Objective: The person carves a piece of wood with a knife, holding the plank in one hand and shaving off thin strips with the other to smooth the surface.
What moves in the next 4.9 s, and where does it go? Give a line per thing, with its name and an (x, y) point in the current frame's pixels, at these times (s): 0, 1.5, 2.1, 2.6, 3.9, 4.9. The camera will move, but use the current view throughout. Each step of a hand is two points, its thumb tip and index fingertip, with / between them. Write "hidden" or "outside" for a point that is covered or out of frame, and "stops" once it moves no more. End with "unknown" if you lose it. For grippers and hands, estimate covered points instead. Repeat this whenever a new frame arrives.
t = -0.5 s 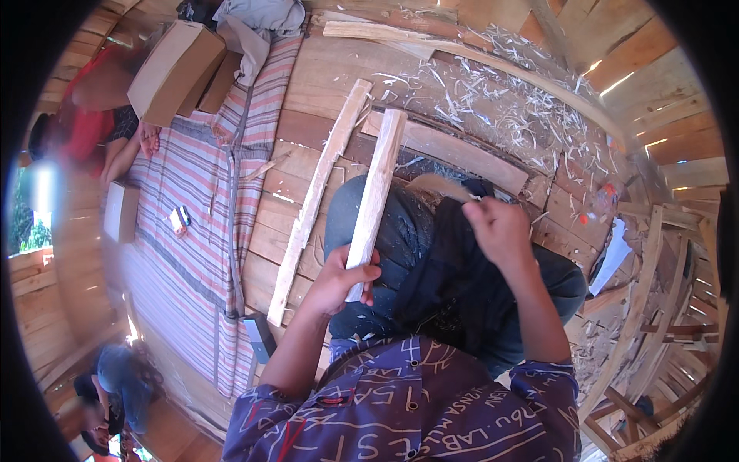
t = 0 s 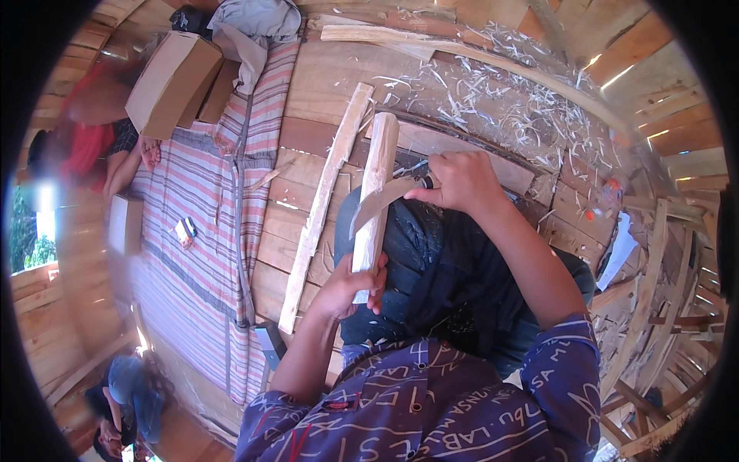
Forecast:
short pale wooden plank: (373, 202) (482, 217) (487, 229) (465, 205) (504, 241) (499, 239)
curved-blade carving knife: (401, 189) (525, 199) (505, 213) (586, 170) (571, 197) (537, 206)
left hand: (379, 282)/(385, 264) (455, 307)/(459, 284) (458, 307)/(460, 282) (449, 304)/(450, 281) (471, 336)/(473, 308) (464, 334)/(472, 313)
right hand: (408, 196)/(444, 179) (523, 209)/(548, 216) (511, 214)/(536, 215) (582, 186)/(582, 204) (569, 211)/(562, 228) (537, 220)/(559, 227)

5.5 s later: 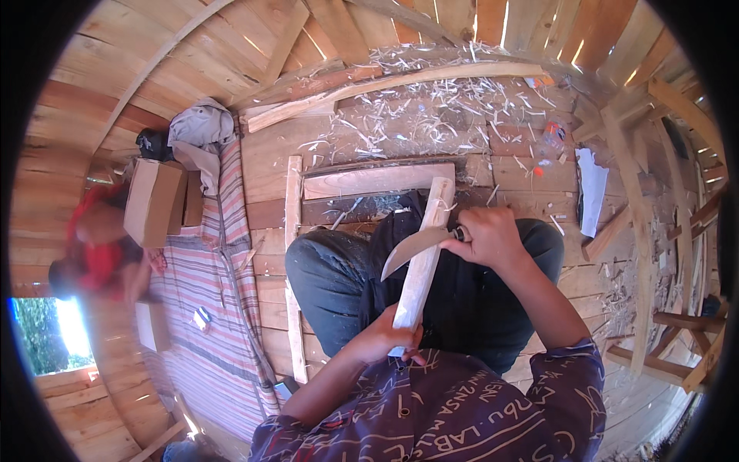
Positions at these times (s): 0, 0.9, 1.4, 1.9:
short pale wooden plank: (424, 261) (445, 224) (441, 222) (387, 217)
curved-blade carving knife: (428, 239) (500, 181) (507, 177) (443, 201)
left hand: (413, 344)/(420, 323) (437, 301)/(426, 268) (427, 291)/(412, 270) (377, 279)/(361, 263)
right hand: (449, 225)/(480, 219) (501, 188)/(505, 204) (511, 183)/(512, 207) (444, 221)/(453, 233)

